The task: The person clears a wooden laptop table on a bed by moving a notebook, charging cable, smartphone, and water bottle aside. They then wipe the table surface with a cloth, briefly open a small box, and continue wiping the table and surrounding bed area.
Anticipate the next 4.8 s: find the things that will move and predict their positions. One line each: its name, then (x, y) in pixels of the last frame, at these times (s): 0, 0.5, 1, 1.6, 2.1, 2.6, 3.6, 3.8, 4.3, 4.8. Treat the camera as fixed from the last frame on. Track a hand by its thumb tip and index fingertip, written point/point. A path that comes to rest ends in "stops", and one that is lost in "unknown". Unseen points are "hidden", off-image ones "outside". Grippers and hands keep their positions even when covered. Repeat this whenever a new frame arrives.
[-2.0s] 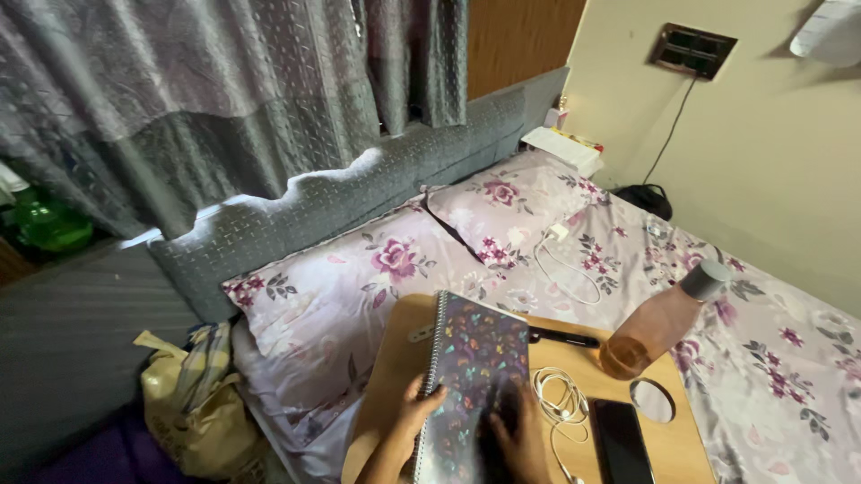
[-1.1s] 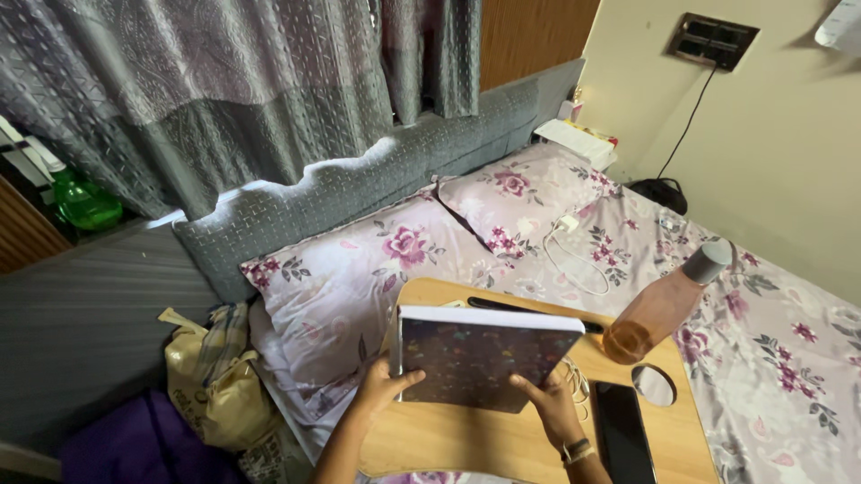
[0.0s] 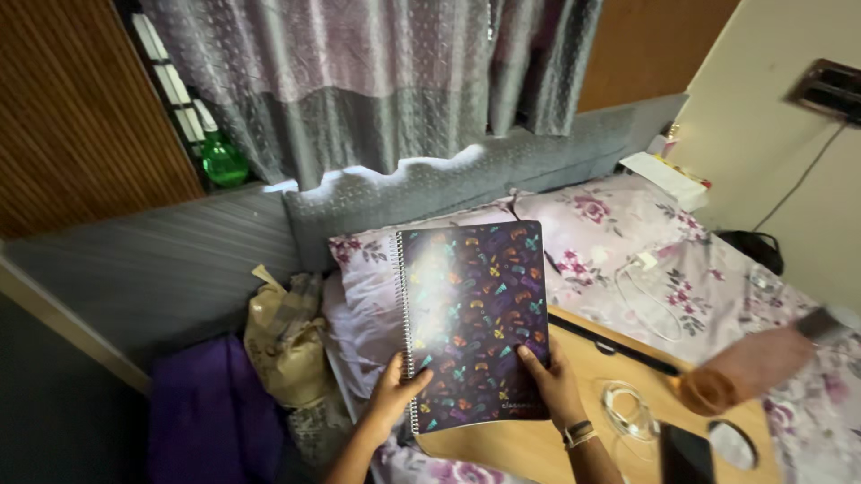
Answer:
purple patterned spiral notebook: (475, 327) (396, 290) (403, 277) (410, 278) (403, 273) stops
left hand: (430, 372)/(424, 354) (362, 327)/(360, 313) (380, 300)/(377, 293) (394, 292)/(389, 290) (400, 293)/(372, 272) (385, 271)/(366, 246) (503, 382)/(507, 351) (533, 418)/(535, 386) (561, 447)/(572, 419) (577, 421)/(594, 407)
right hand: (523, 349)/(526, 332) (436, 293)/(445, 286) (437, 276)/(450, 269) (438, 266)/(447, 261) (429, 275)/(428, 251) (417, 271)/(430, 245) (539, 377)/(553, 350) (591, 405)/(602, 383) (612, 420)/(616, 413) (610, 410)/(616, 390)

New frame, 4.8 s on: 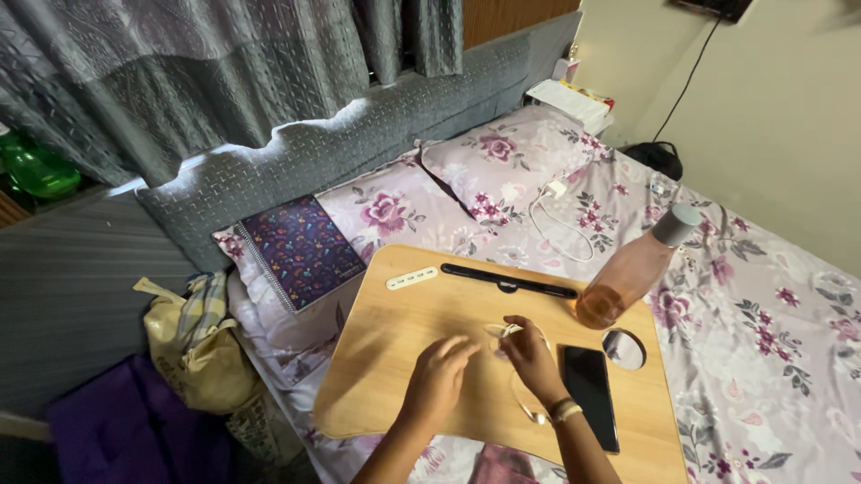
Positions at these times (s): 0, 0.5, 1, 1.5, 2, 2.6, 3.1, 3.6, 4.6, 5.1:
white charging cable: (518, 343) (492, 350) (480, 349) (382, 315) (494, 384) (463, 293) (511, 320) (468, 298) (462, 246) (486, 239)
left hand: (461, 362)/(474, 344) (476, 337)/(476, 335) (451, 296)/(460, 310) (327, 233)/(344, 245) (465, 393)/(480, 389) (439, 272)/(445, 271) (489, 370)/(487, 369) (461, 262)/(457, 262) (453, 234)/(452, 233) (470, 258)/(462, 263)
right hand: (502, 341)/(506, 321) (500, 341)/(493, 325) (523, 309)/(510, 324) (562, 327)/(547, 341) (599, 281)/(608, 251) (510, 310)/(472, 319) (523, 281)/(523, 248) (498, 277)/(465, 294) (492, 233)/(485, 254) (491, 226)/(486, 226)

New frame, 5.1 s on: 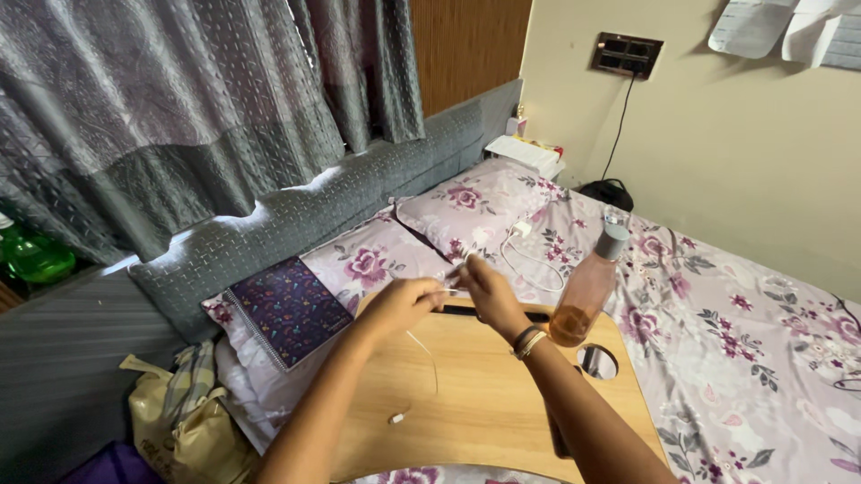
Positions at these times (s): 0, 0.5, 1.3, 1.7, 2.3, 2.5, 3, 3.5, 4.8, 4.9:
white charging cable: (456, 280) (445, 317) (469, 321) (467, 324) (492, 346) (501, 354) (481, 351) (434, 340) (267, 324) (275, 320)
left hand: (444, 299)/(438, 305) (444, 283)/(449, 292) (461, 331)/(459, 329) (469, 314)/(474, 317) (488, 351)/(486, 350) (493, 346)/(496, 331) (468, 323)/(475, 332) (407, 325)/(424, 324) (252, 331)/(252, 332) (261, 324)/(261, 325)
right hand: (460, 268)/(456, 269) (461, 299)/(451, 313) (470, 323)/(466, 330) (493, 314)/(474, 339) (498, 340)/(485, 375) (497, 355)/(496, 373) (484, 339)/(478, 349) (445, 332)/(440, 319) (274, 321)/(282, 318) (285, 317)/(291, 314)

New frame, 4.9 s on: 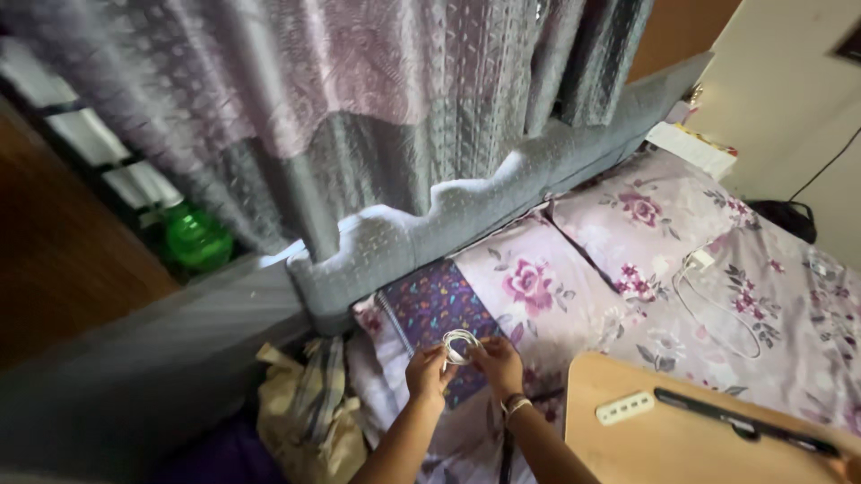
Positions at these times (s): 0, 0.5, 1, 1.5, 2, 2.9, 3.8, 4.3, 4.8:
white charging cable: (459, 347) (504, 307) stops
black smartphone: outside outside outside outside outside outside outside outside (689, 475)
left hand: (442, 348)/(440, 347) (494, 315)/(498, 304) (477, 353)/(473, 333) (475, 391)/(480, 365) (623, 468)/(636, 433) outside outside outside/(729, 483) outside/(636, 449)
right hand: (473, 349)/(478, 344) (514, 309)/(516, 307) (491, 339)/(497, 321) (488, 394)/(494, 367) (629, 464)/(645, 433) outside outside outside outside

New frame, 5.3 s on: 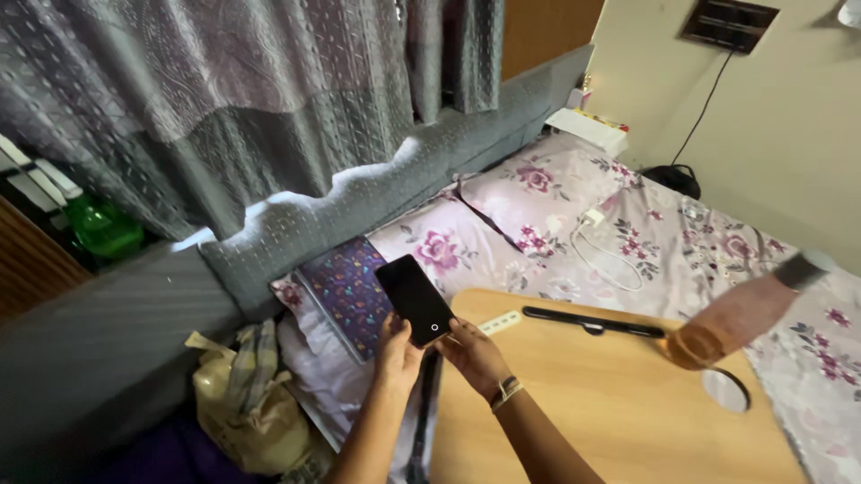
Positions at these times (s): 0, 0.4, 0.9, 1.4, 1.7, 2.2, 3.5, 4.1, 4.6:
black smartphone: (416, 300) (397, 289) (409, 271) (428, 258) stops
left hand: (408, 317)/(408, 302) (390, 303)/(384, 295) (404, 283)/(402, 271) (421, 283)/(423, 272) (413, 294)/(416, 286) (435, 298)/(439, 285) (568, 414)/(570, 386) (601, 417)/(607, 395) (596, 410)/(598, 388)
right hand: (456, 322)/(446, 324) (422, 309)/(420, 313) (429, 284)/(425, 288) (441, 258)/(438, 262) (442, 259)/(440, 257) (454, 273)/(449, 265) (647, 400)/(648, 385) (730, 380)/(773, 362) (739, 300)/(801, 270)

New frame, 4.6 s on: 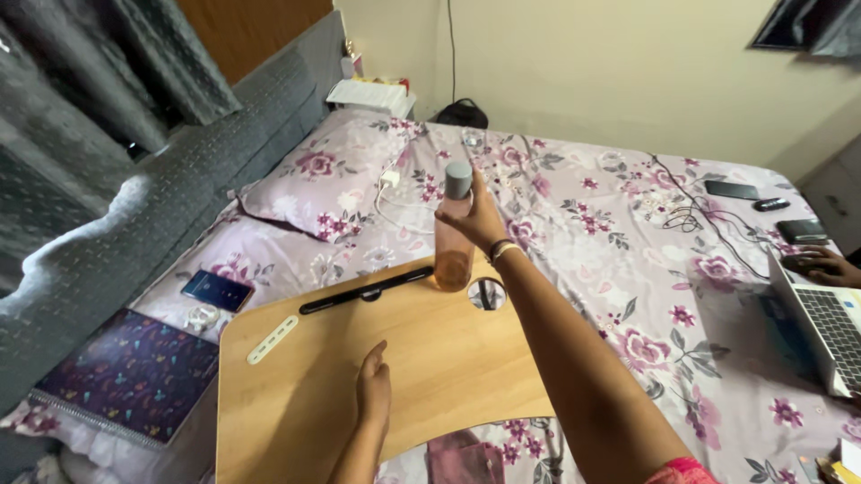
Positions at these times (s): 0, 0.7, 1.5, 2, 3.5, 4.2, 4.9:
pink water bottle with grey cap: (455, 229) (474, 249) (593, 306) (587, 335) stops
left hand: (384, 367)/(383, 344) (403, 364)/(404, 343) (442, 369)/(449, 344) (429, 381)/(435, 361) (402, 366)/(403, 345) (308, 404)/(310, 375) (271, 395)/(275, 365)
right hand: (437, 215)/(472, 167) (468, 229)/(481, 207) (586, 284)/(613, 276) (583, 316)/(602, 310) (440, 323)/(445, 295) (340, 373)/(341, 348) (294, 397)/(295, 371)

